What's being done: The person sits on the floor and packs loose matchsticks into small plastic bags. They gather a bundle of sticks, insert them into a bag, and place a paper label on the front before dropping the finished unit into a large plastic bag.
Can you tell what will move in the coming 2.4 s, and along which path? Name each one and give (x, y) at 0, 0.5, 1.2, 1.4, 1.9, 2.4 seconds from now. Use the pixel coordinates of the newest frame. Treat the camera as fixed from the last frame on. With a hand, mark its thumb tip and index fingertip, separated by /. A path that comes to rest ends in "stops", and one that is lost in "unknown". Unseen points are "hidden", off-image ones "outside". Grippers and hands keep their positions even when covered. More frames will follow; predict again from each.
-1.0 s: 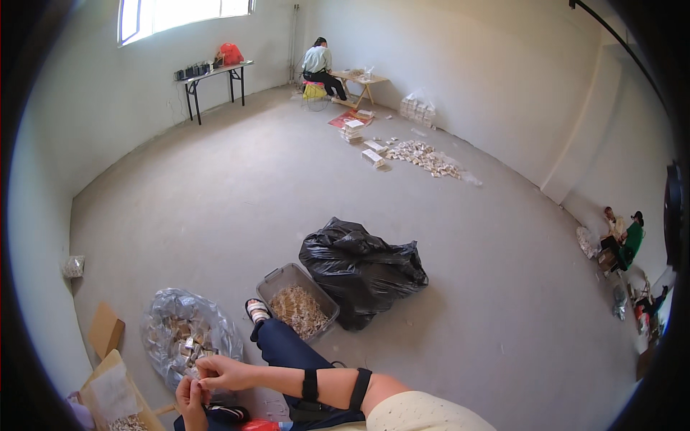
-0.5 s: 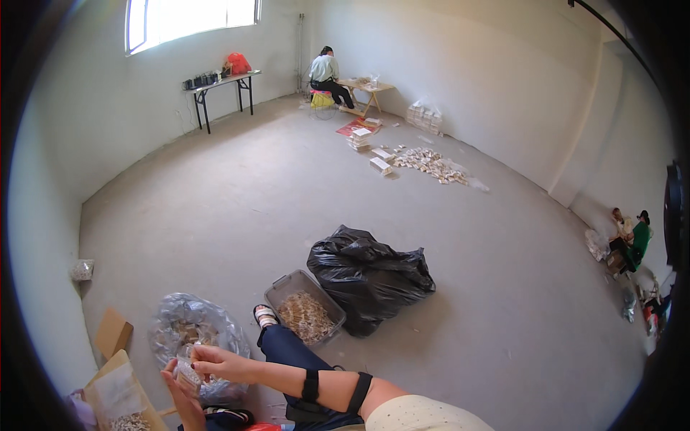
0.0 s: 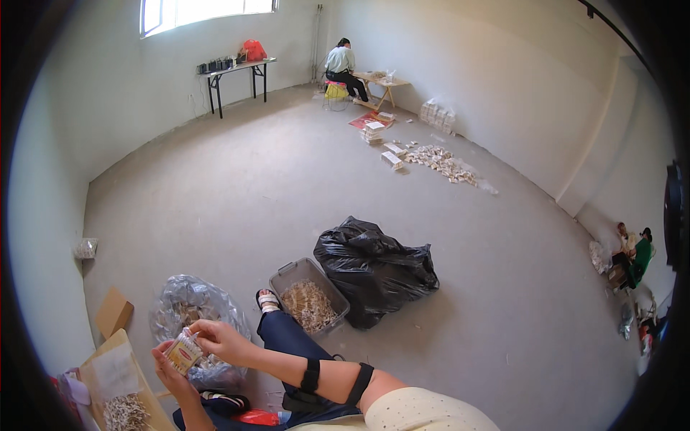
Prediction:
small clear plastic bag with yellow label: (181, 353) (183, 351) (187, 348) (182, 348) (174, 353) (182, 374)
bundle of white-tipped wooden sticks: (183, 351) (186, 349) (206, 336) (207, 332) (234, 306) hidden
left hand: (152, 351)/(169, 345) (161, 340)/(171, 339) (157, 342)/(161, 336) (154, 344)/(157, 339) (168, 349)/(164, 344) (172, 371)/(170, 368)
right hand: (197, 340)/(189, 333) (183, 327)/(190, 333) (200, 311)/(199, 326) (201, 308)/(201, 324) (239, 281)/(236, 295) (318, 286)/(325, 290)

